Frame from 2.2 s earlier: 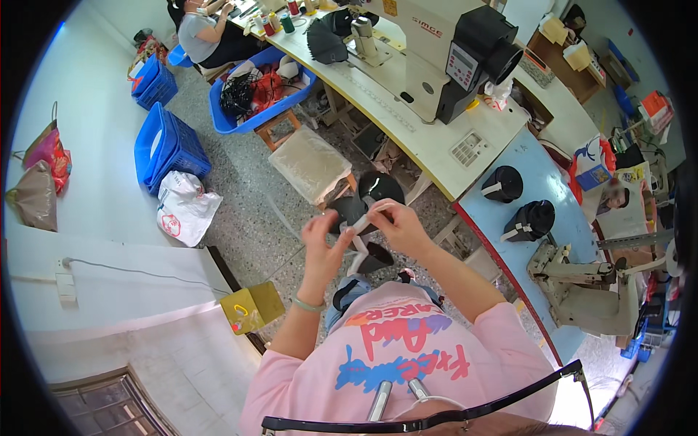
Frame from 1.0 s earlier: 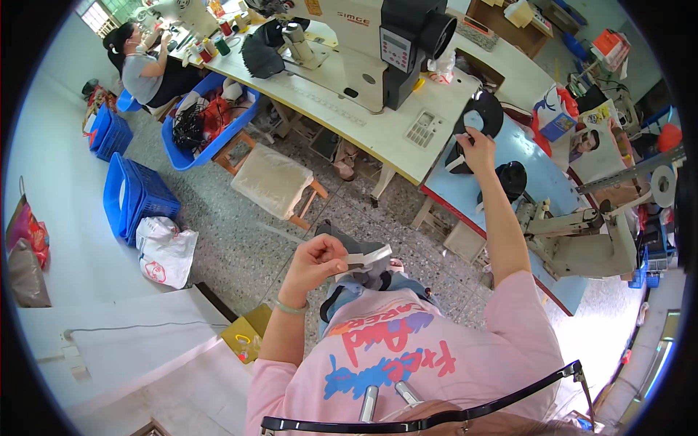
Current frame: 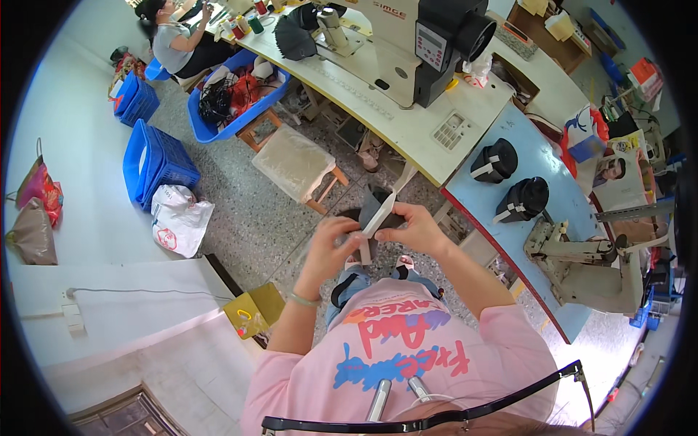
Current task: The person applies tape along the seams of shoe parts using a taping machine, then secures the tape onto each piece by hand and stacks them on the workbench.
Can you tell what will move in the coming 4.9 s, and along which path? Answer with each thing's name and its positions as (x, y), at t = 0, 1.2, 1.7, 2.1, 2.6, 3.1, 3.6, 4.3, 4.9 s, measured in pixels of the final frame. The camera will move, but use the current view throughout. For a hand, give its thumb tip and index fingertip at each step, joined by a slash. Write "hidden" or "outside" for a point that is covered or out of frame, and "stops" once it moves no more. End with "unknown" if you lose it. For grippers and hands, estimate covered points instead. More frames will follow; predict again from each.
black shoe piece with white seam tape: (378, 210) (410, 241) (399, 271) (422, 245) (459, 227) (460, 235) (519, 205) (487, 168) (475, 177)
black shoe piece with white seam tape: (358, 242) (384, 277) (384, 281) hidden hidden hidden hidden hidden hidden
left hand: (352, 233)/(350, 223) (370, 242)/(375, 247) (391, 265)/(394, 257) (383, 214)/(387, 222) (408, 245)/(413, 241) (435, 252)/(427, 251) (396, 233)/(390, 246) (419, 192)/(416, 184) (467, 190)/(464, 171)
right hand: (379, 238)/(376, 221) (400, 243)/(404, 244) (387, 292)/(390, 286) (402, 274)/(401, 271) (448, 244)/(448, 243) (447, 248)/(448, 248) (529, 204)/(518, 204) (479, 176)/(488, 168) (496, 185)/(494, 190)

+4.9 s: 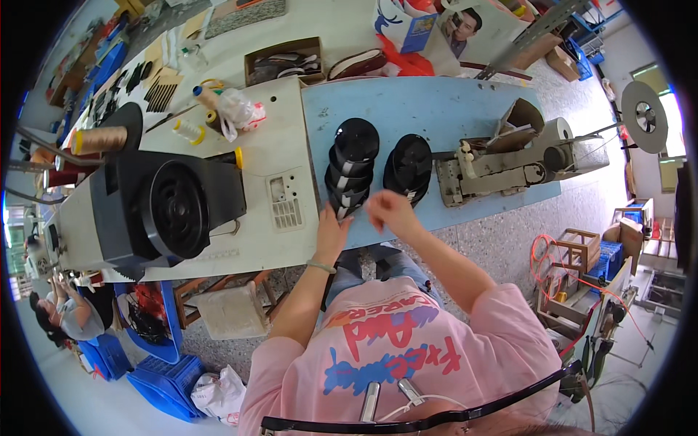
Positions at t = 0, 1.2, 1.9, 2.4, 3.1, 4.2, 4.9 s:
thick stack of black taped shoe pieces: (408, 168) (408, 176) (400, 213) (402, 202) (390, 225) (388, 225) (383, 101)
left hand: (351, 220)/(332, 203) (386, 227)/(374, 205) (404, 222)/(399, 225) (378, 268)/(371, 260) (397, 233)/(395, 223) (277, 273)/(282, 285) (341, 213)/(332, 208)
right hand: (368, 208)/(371, 212) (419, 220)/(417, 191) (417, 207)/(405, 201) (451, 179)/(417, 180) (427, 202)/(389, 211) (446, 191)/(402, 202) (365, 139)/(375, 127)

